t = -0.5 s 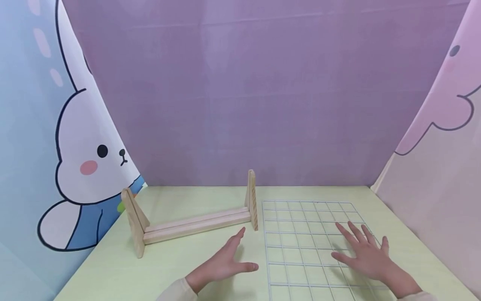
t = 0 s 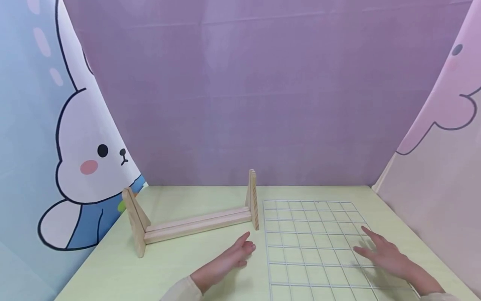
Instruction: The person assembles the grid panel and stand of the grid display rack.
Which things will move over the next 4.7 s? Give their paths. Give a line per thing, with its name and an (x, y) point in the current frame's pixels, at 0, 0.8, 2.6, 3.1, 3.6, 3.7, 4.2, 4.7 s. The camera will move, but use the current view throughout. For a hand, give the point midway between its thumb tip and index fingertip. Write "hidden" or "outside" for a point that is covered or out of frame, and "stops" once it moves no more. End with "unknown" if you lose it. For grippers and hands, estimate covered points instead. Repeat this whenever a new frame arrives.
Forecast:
white wire grid panel: (324, 241) (324, 241) (321, 244) (321, 243) (320, 239) (320, 237) (320, 225) (319, 218)
right hand: (359, 237) (385, 235) unknown

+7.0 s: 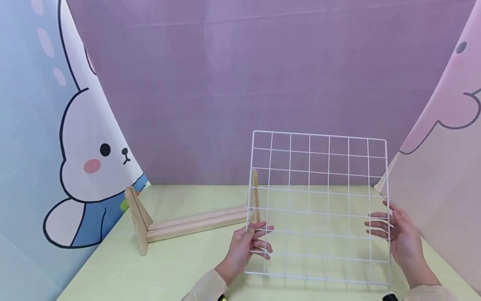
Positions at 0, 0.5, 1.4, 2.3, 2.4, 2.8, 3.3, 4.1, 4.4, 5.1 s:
white wire grid panel: (319, 204) (320, 202) (322, 200) (323, 200) (323, 200) (321, 199) (319, 196) (318, 198) (323, 197) (330, 194)
left hand: (260, 223) (260, 222) (260, 221) (262, 222) (262, 222) (261, 221) (259, 220) (260, 221) (258, 223) (231, 229)
right hand: (389, 207) (388, 203) (343, 212) (321, 219) (320, 218) (320, 218) (318, 217) (317, 218) (320, 216) (326, 213)

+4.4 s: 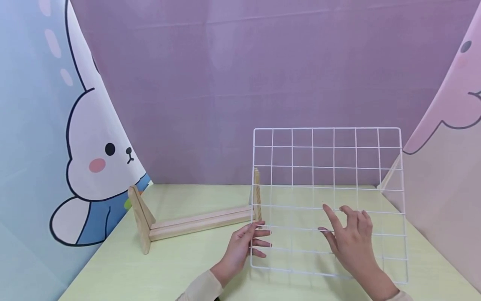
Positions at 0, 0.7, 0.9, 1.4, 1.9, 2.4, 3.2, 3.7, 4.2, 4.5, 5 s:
white wire grid panel: (325, 199) (332, 197) (334, 195) (338, 192) (341, 192) (342, 193) (342, 194) (343, 193) (342, 191) (341, 189) (338, 186)
wooden rack stand: (203, 222) (203, 222) (203, 222) (203, 222) (203, 222) (203, 222) (202, 224) (202, 223) (205, 222) (209, 222) (218, 222)
left hand: (260, 224) (232, 230) (217, 229) (174, 222) (134, 224) (126, 225) (140, 225) (141, 227) (142, 228) (146, 227) (156, 226)
right hand: (321, 219) (327, 216) (329, 215) (332, 212) (337, 211) (338, 211) (338, 213) (338, 212) (335, 210) (334, 207) (330, 204)

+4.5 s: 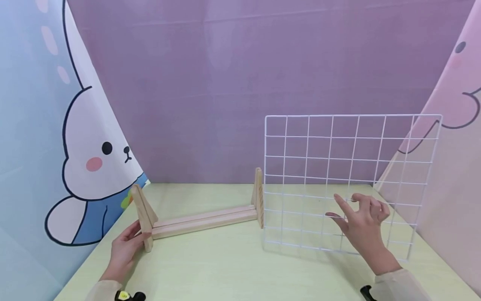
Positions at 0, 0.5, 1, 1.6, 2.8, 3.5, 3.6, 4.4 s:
white wire grid panel: (337, 188) (334, 186) (330, 184) (327, 184) (319, 181) (314, 178) (314, 178) (307, 172)
wooden rack stand: (206, 222) (216, 222) (225, 222) (238, 222) (260, 226) (270, 228) (272, 229) (281, 231)
left hand: (143, 227) (153, 225) (165, 224) (177, 223) (201, 223) (210, 224) (212, 224) (219, 225)
right hand: (331, 206) (326, 203) (323, 202) (320, 201) (310, 198) (304, 195) (304, 195) (297, 189)

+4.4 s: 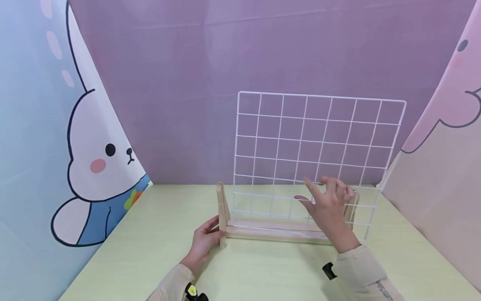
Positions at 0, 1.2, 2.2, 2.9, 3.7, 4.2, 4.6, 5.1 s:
white wire grid panel: (308, 171) (297, 162) (298, 152) (301, 145) (301, 136) (301, 132) stops
right hand: (298, 189) (289, 178) (290, 168) (293, 161) (293, 152) (293, 148) stops

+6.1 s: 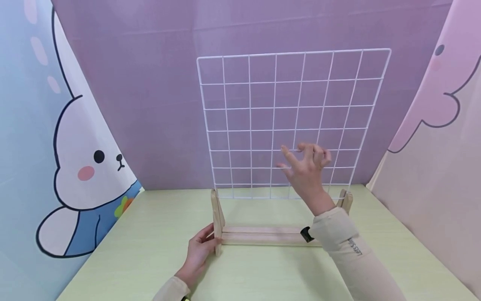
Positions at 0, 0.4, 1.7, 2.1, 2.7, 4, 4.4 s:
white wire grid panel: (285, 140) (284, 144) (282, 151) (280, 155) (283, 159) (281, 175) (282, 176)
right hand: (278, 156) (278, 160) (276, 166) (275, 169) (276, 174) (275, 187) (275, 189)

